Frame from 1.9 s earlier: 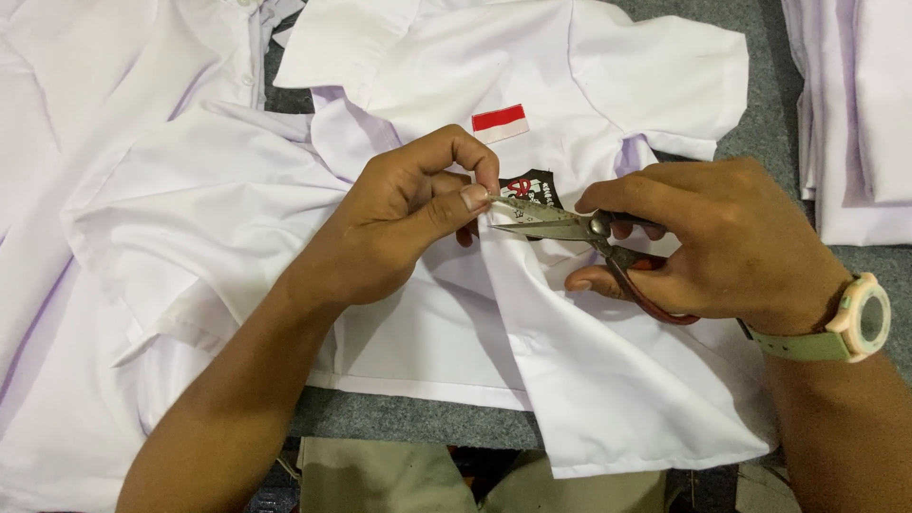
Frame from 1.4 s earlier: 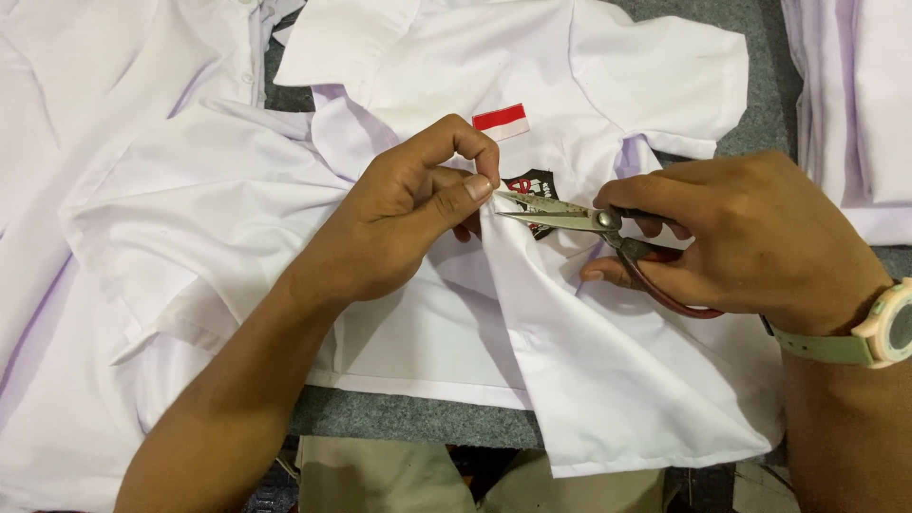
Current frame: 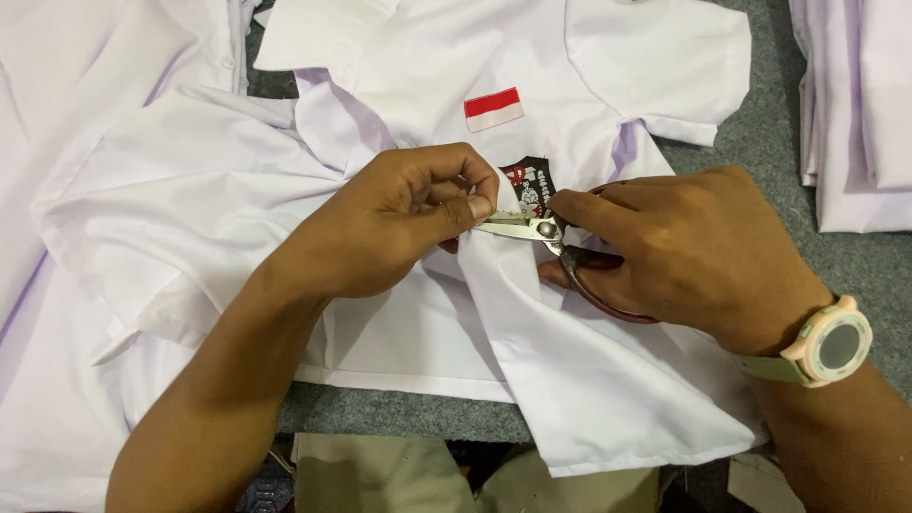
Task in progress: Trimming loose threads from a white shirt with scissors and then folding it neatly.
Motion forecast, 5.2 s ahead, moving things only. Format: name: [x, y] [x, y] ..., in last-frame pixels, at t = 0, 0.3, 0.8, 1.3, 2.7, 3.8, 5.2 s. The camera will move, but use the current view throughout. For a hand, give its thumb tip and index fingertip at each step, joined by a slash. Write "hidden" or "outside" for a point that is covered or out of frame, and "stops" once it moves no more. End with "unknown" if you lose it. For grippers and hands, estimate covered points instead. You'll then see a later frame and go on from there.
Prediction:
metal scissors with dark red handles: [547, 229] [546, 230] [538, 234] [568, 216] [613, 151] [591, 181] [602, 204]
white shirt with flag patch and badge: [482, 254] [482, 254] [478, 255] [480, 252] [469, 231] [493, 263] [500, 248]
left hand: [490, 206]/[487, 223] [486, 207]/[484, 224] [494, 210]/[488, 224] [475, 175]/[472, 188] [408, 385]/[430, 409] [497, 241]/[496, 242] [500, 211]/[498, 216]
right hand: [549, 264]/[567, 207] [547, 263]/[562, 205] [537, 264]/[552, 210] [555, 257]/[579, 182] [584, 219]/[621, 146] [525, 251]/[549, 194] [574, 231]/[601, 173]

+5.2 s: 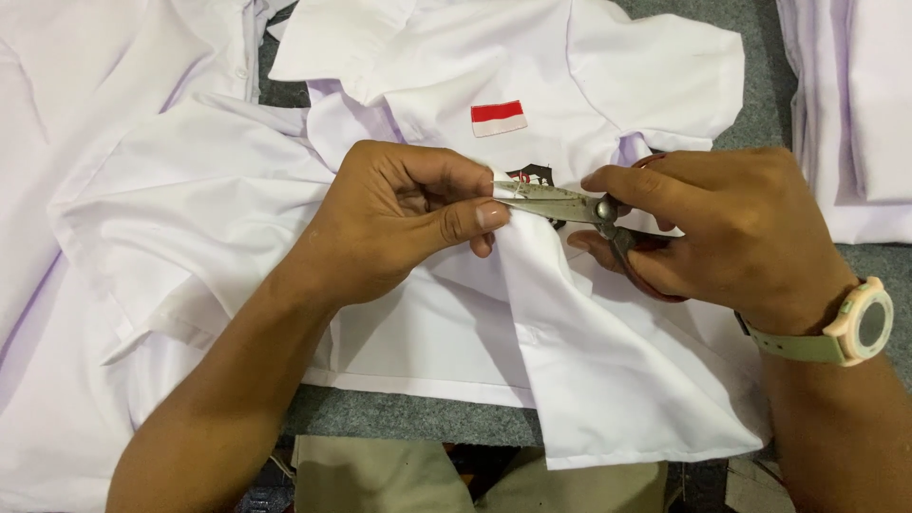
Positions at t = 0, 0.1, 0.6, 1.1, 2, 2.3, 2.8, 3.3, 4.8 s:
metal scissors with dark red handles: [603, 209] [604, 208] [594, 217] [604, 175] [626, 148] [620, 151] [594, 186] [588, 192] [581, 211]
white shirt with flag patch and badge: [506, 249] [506, 249] [505, 250] [498, 230] [475, 221] [475, 220] [480, 227] [483, 231] [483, 243]
left hand: [506, 214]/[504, 219] [506, 213]/[504, 218] [504, 214]/[499, 218] [477, 161]/[479, 169] [457, 133]/[448, 62] [467, 145]/[456, 83] [489, 166]/[478, 124] [494, 179]/[489, 153] [503, 204]/[504, 181]
right hand: [575, 236]/[601, 180] [577, 237]/[603, 180] [580, 271]/[582, 203] [578, 231]/[598, 161] [589, 199]/[621, 140] [585, 199]/[621, 142] [561, 231]/[592, 162] [558, 231]/[590, 174] [553, 249]/[598, 200]

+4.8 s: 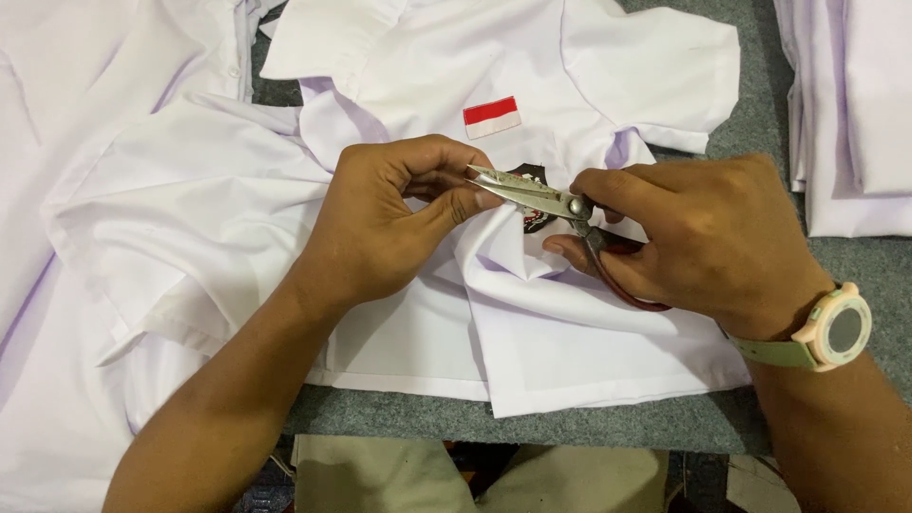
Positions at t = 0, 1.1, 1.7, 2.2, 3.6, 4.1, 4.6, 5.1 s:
metal scissors with dark red handles: [576, 207] [577, 207] [574, 205] [597, 185] [585, 214] [559, 227] [544, 247] [543, 255]
white shirt with flag patch and badge: [477, 239] [479, 240] [480, 239] [479, 241] [483, 194] [492, 213] stops
left hand: [496, 200]/[498, 177] [495, 200]/[499, 181] [496, 200]/[496, 183] [500, 198]/[497, 186] [490, 206]/[465, 44] [498, 249]/[478, 52] [498, 256]/[490, 65] [517, 257]/[486, 63]
right hand: [548, 245]/[593, 195] [547, 246]/[595, 196] [543, 243]/[599, 201] [564, 246]/[599, 171] [543, 227]/[574, 178] [517, 274]/[546, 196] [520, 257]/[529, 212] [523, 259]/[537, 219]

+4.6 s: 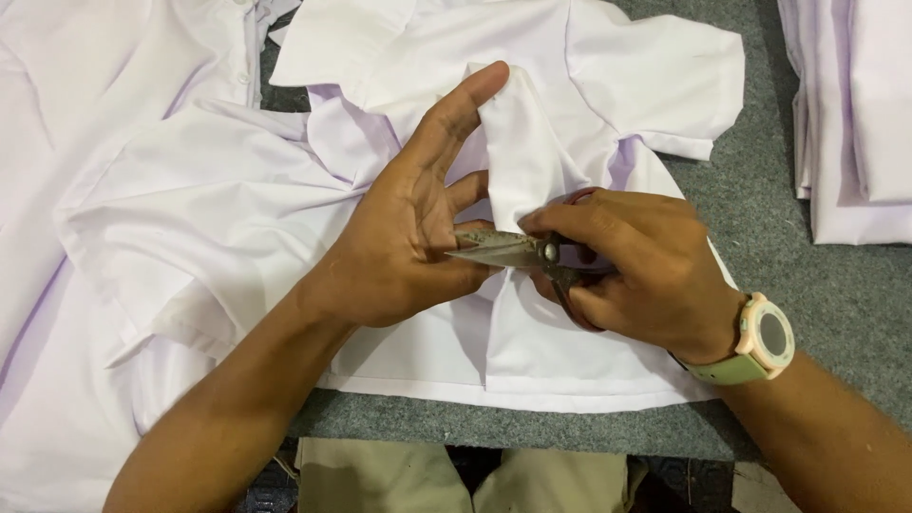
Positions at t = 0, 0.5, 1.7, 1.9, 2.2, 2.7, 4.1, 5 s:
metal scissors with dark red handles: [549, 252] [548, 261] [551, 254] [602, 217] [623, 206] [614, 201] [604, 178] [607, 172]
white shirt with flag patch and badge: [506, 211] [502, 214] [498, 214] [483, 216] [490, 217] [487, 219] [499, 239] [487, 205]
left hand: [502, 262]/[496, 74] [522, 263]/[492, 72] [502, 238]/[489, 64] [469, 187]/[468, 67] [469, 173]/[485, 80] [481, 176]/[496, 89] [494, 254]/[498, 251] [527, 355]/[527, 358]
right hand: [525, 262]/[534, 218] [527, 264]/[541, 225] [529, 268]/[541, 224] [556, 234]/[594, 192] [579, 212]/[615, 174] [575, 206]/[608, 175] [572, 193]/[597, 163] [578, 185]/[599, 155]

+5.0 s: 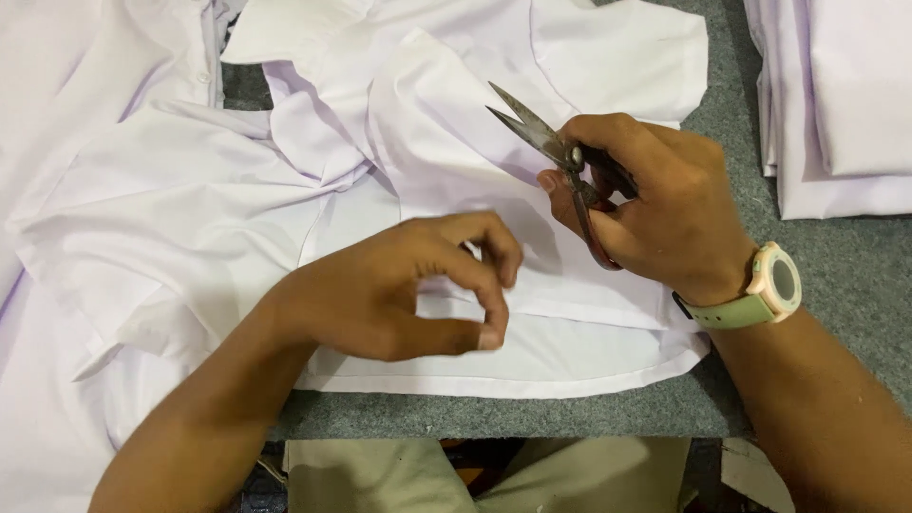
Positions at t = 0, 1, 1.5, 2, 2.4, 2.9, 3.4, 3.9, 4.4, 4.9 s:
metal scissors with dark red handles: [573, 158] [585, 144] [578, 150] [571, 154] [568, 156] [576, 152] stops
white shirt with flag patch and badge: [456, 197] [456, 197] [458, 217] [480, 209] [487, 217] [458, 208] [471, 209] [456, 202] [456, 202] [463, 218]
left hand: [498, 344]/[498, 348] [454, 258]/[457, 244] [386, 331]/[455, 266] [477, 268]/[480, 247] [480, 269]/[484, 281] [436, 354]/[461, 303] [450, 287]/[479, 297] [492, 356]/[493, 356] [414, 381]/[458, 312] [446, 255]/[444, 215]
right hand: [545, 172]/[564, 141] [550, 169]/[579, 127] [548, 170]/[573, 131] [545, 172]/[565, 137] [541, 179]/[562, 138] [545, 175]/[569, 134] stops

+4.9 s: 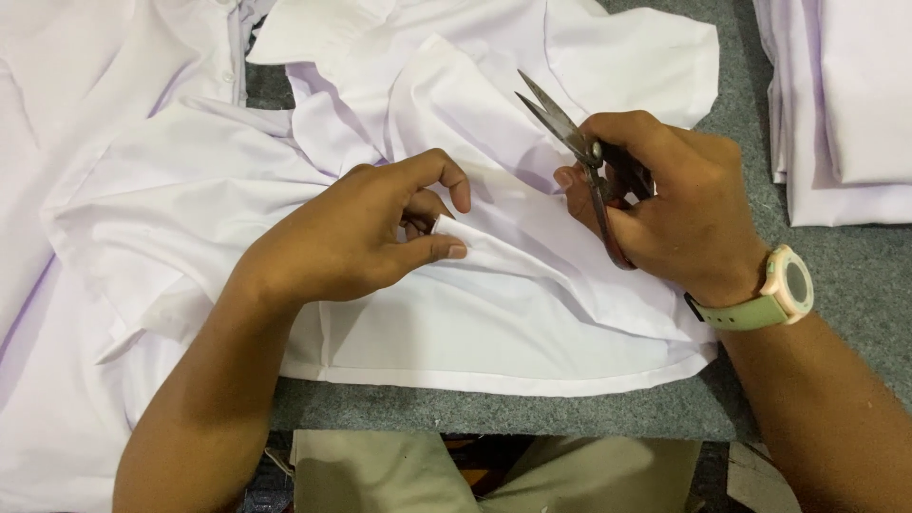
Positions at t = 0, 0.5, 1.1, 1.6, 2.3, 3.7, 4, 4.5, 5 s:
metal scissors with dark red handles: [593, 154] [559, 198] [580, 178] [563, 202] [573, 208] [658, 91] [681, 73] [714, 52] [733, 41]
white shirt with flag patch and badge: [477, 217] [483, 231] [509, 224] [495, 236] [493, 238] [457, 222] [476, 216] [463, 215] [449, 220]
left hand: [459, 252]/[457, 214] [504, 265]/[479, 234] [500, 216]/[511, 204] [484, 205]/[496, 192] [474, 211]/[498, 196] [430, 466]/[503, 433] [463, 186]/[471, 148] [427, 225]/[425, 222] [409, 149]/[401, 124]
right hand: [558, 177]/[589, 134] [517, 250]/[531, 188] [530, 228]/[544, 179] [536, 257]/[549, 190] [564, 226]/[572, 177] [628, 128]/[662, 92] [642, 111]/[677, 83] [674, 89]/[711, 49] [680, 95]/[734, 44]

